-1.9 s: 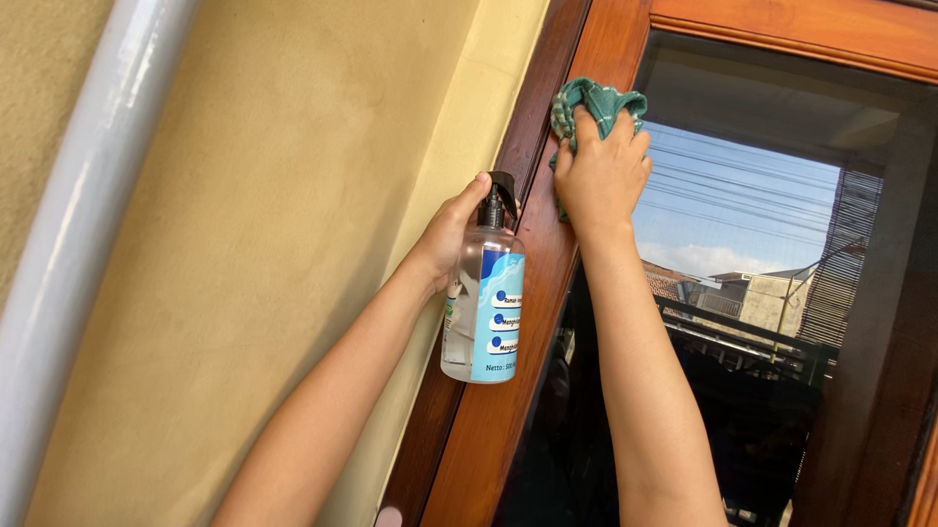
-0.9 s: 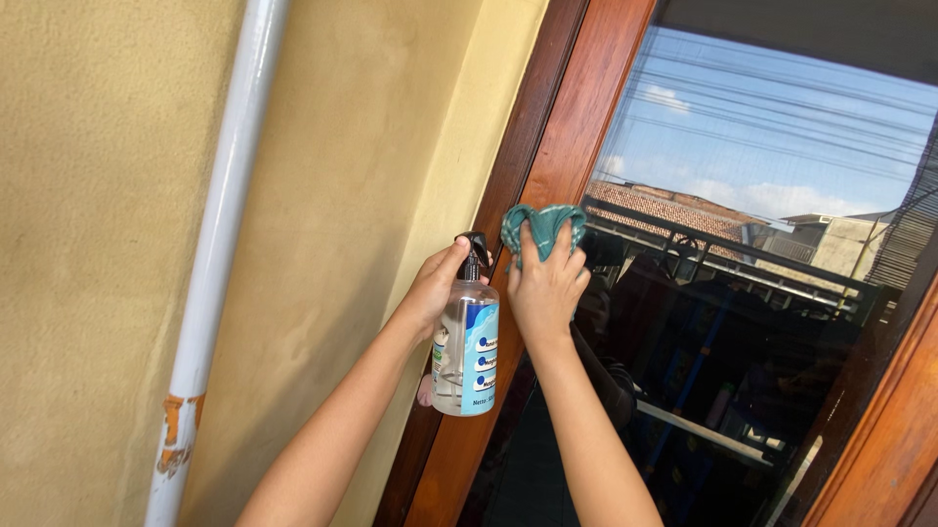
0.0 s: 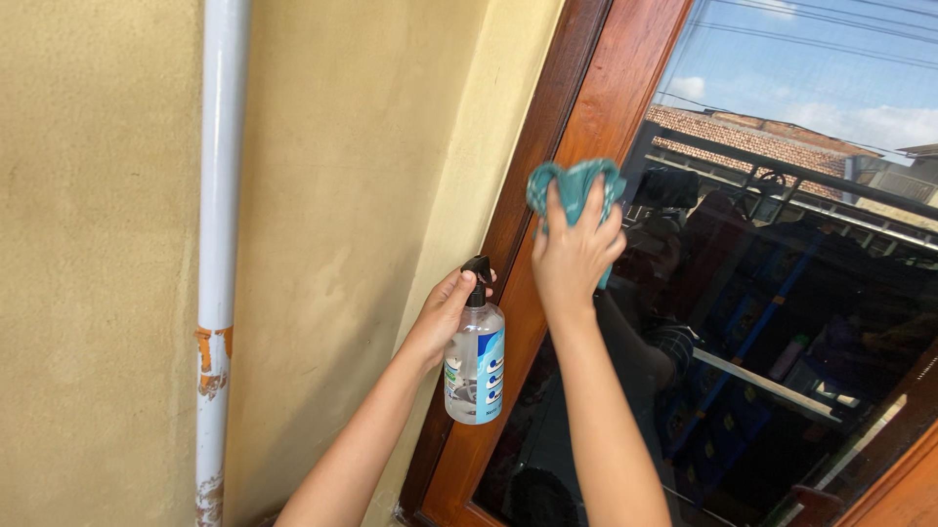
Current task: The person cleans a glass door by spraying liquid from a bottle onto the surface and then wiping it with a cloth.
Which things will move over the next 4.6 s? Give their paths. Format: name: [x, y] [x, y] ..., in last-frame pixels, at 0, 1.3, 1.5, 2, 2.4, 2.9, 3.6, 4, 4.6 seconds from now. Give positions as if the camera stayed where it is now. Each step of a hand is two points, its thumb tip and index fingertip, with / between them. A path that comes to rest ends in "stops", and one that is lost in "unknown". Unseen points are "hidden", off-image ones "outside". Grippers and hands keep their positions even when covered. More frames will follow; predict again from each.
clear spray bottle with blue label and black nozzle: [475, 354] [437, 481] [433, 512] [411, 519] outside outside outside outside outside
teal striped cloth: [576, 195] [492, 388] [475, 428] [495, 371] [463, 411] [443, 444] [459, 379] [461, 387] [426, 485]
left hand: [468, 269]/[492, 276] [433, 421]/[441, 411] [434, 449]/[441, 438] [412, 461]/[416, 447] [394, 471]/[399, 461] [381, 495]/[386, 485] [377, 500]/[380, 489] [375, 507]/[379, 493] [361, 523]/[366, 513]
right hand: [545, 228]/[551, 185] [477, 407]/[469, 384] [463, 451]/[453, 430] [477, 399]/[466, 382] [450, 426]/[439, 408] [435, 473]/[416, 459] [441, 398]/[434, 381] [448, 418]/[433, 403] [416, 505]/[406, 498]

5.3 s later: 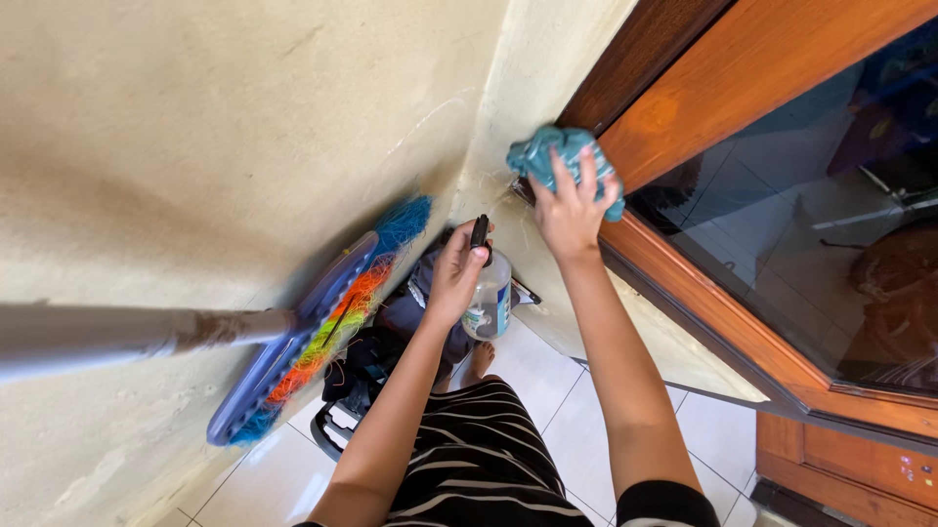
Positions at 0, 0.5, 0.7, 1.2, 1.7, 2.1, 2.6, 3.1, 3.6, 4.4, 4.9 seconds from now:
clear spray bottle with blue label and black nozzle: [488, 291] [521, 304] [536, 310] [555, 327] [605, 371] [590, 369] [635, 413] [680, 482] outside outside outside
teal striped cloth: [566, 165] [573, 227] [633, 277] [611, 229] [754, 357] [646, 269] [763, 384] [774, 361] [809, 433] outside outside
left hand: [486, 247]/[489, 230] [528, 263]/[529, 251] [547, 270]/[547, 258] [565, 286]/[565, 270] [621, 332]/[619, 314] [606, 333]/[602, 315] [662, 381]/[660, 360] [705, 450]/[697, 420] [708, 498]/[702, 468] outside outside
right hand: [544, 184]/[532, 176] [554, 249]/[548, 238] [612, 290]/[603, 279] [589, 245]/[581, 235] [728, 358]/[724, 357] [626, 282]/[618, 272] [734, 398]/[720, 379] [740, 374]/[735, 363] [779, 451]/[783, 430] outside outside

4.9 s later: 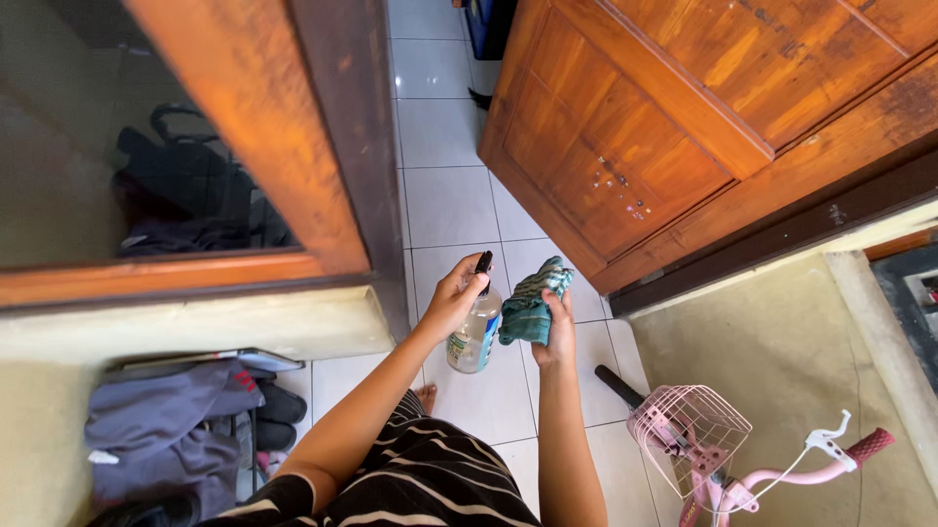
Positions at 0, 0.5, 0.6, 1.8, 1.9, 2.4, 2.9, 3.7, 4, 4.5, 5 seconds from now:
clear spray bottle with blue label and black nozzle: [473, 325] [559, 219] [567, 188] [463, 13] [449, 7] outside outside [305, 39] outside outside outside
teal striped cloth: [533, 302] [599, 180] [600, 149] outside outside outside outside [218, 56] [229, 43] outside outside
left hand: [485, 277]/[490, 262] [568, 175]/[567, 168] [570, 144]/[571, 138] outside outside outside outside [277, 38]/[261, 72] outside/[279, 37] outside outside
right hand: [546, 290]/[549, 273] [611, 167]/[607, 155] [612, 136]/[607, 126] outside outside outside outside [210, 41]/[206, 73] [223, 26]/[198, 59] outside outside

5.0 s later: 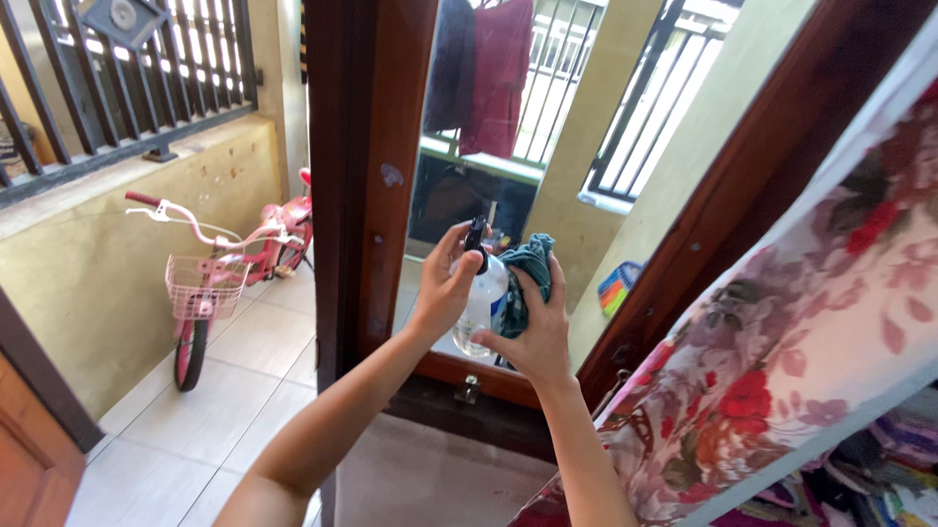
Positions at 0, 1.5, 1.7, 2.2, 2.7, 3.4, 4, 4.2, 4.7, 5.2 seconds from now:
clear spray bottle with blue label and black nozzle: [479, 299] outside outside outside outside [638, 6] [527, 51] [520, 84] [566, 144] [614, 213]
teal striped cloth: [526, 278] outside outside outside outside [687, 48] [587, 76] [580, 106] [612, 167] [634, 247]
left hand: [481, 253]/[486, 230] outside outside outside outside outside outside outside [599, 55]/[585, 35] [674, 160]/[658, 124]
right hand: [473, 334]/[515, 269] [569, 3]/outside outside outside [638, 25]/outside [585, 100]/[665, 49] [499, 144]/[566, 82] [497, 172]/[561, 112] [529, 214]/[590, 163] [555, 262]/[614, 216]

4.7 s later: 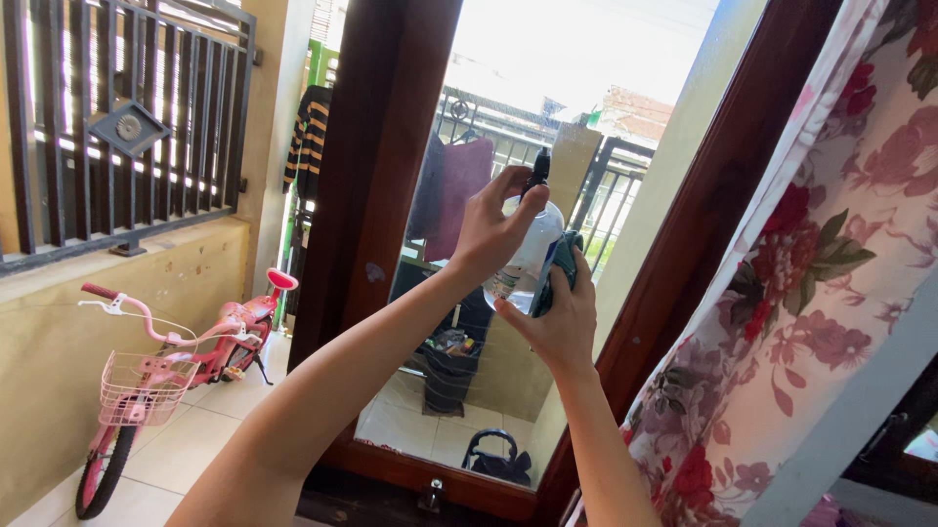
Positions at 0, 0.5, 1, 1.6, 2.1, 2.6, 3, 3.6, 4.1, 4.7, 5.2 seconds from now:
clear spray bottle with blue label and black nozzle: [525, 249] [564, 304] [563, 358] [506, 359] [455, 377] [446, 424] [487, 450] [511, 490] [448, 509] [392, 524] [402, 512]
teal striped cloth: [560, 268] [582, 333] [571, 395] [531, 373] [491, 379] [479, 427] [512, 458] outside outside [465, 517] [471, 522]
left hand: [545, 190]/[534, 176] [603, 262]/[590, 237] [603, 325]/[596, 299] [522, 323]/[514, 298] [463, 341]/[455, 325] [448, 386]/[443, 375] [499, 413]/[490, 391] [538, 469]/[525, 440] [461, 466]/[455, 450] [393, 477]/[390, 466] [400, 473]/[394, 458]
right hand: [497, 303]/[543, 264] [519, 344]/[565, 307] [515, 393]/[558, 359] [472, 400]/[514, 364] [438, 424]/[477, 377] [432, 474]/[468, 420] [455, 489]/[491, 451] [467, 523]/[505, 484] outside/[498, 511] outside/[455, 498] [435, 505]/[448, 475]

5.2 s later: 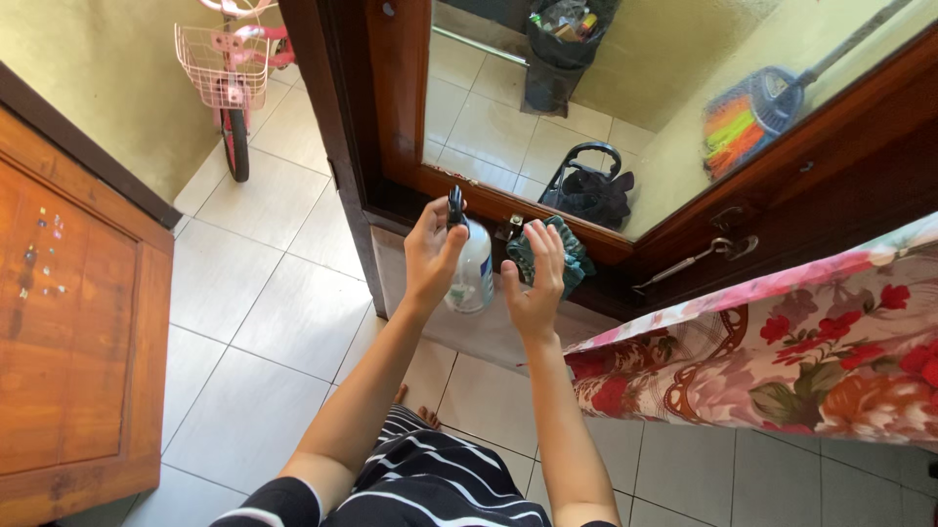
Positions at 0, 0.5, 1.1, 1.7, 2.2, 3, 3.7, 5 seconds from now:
clear spray bottle with blue label and black nozzle: [467, 262] [514, 272] [529, 317] [457, 295] [418, 292] [400, 189] [396, 167] [396, 167]
left hand: [463, 226]/[458, 202] [527, 232]/[523, 216] [568, 284]/[568, 268] [473, 253]/[466, 243] [424, 248]/[419, 241] [353, 193]/[346, 170] [363, 192]/[365, 175] [474, 236]/[478, 214]
right hand: [506, 259]/[527, 230] [552, 265]/[567, 240] [590, 286]/[600, 266] [527, 269]/[533, 250] [457, 269]/[468, 235] [366, 199]/[409, 157] [379, 190]/[425, 155] [530, 262]/[536, 228]

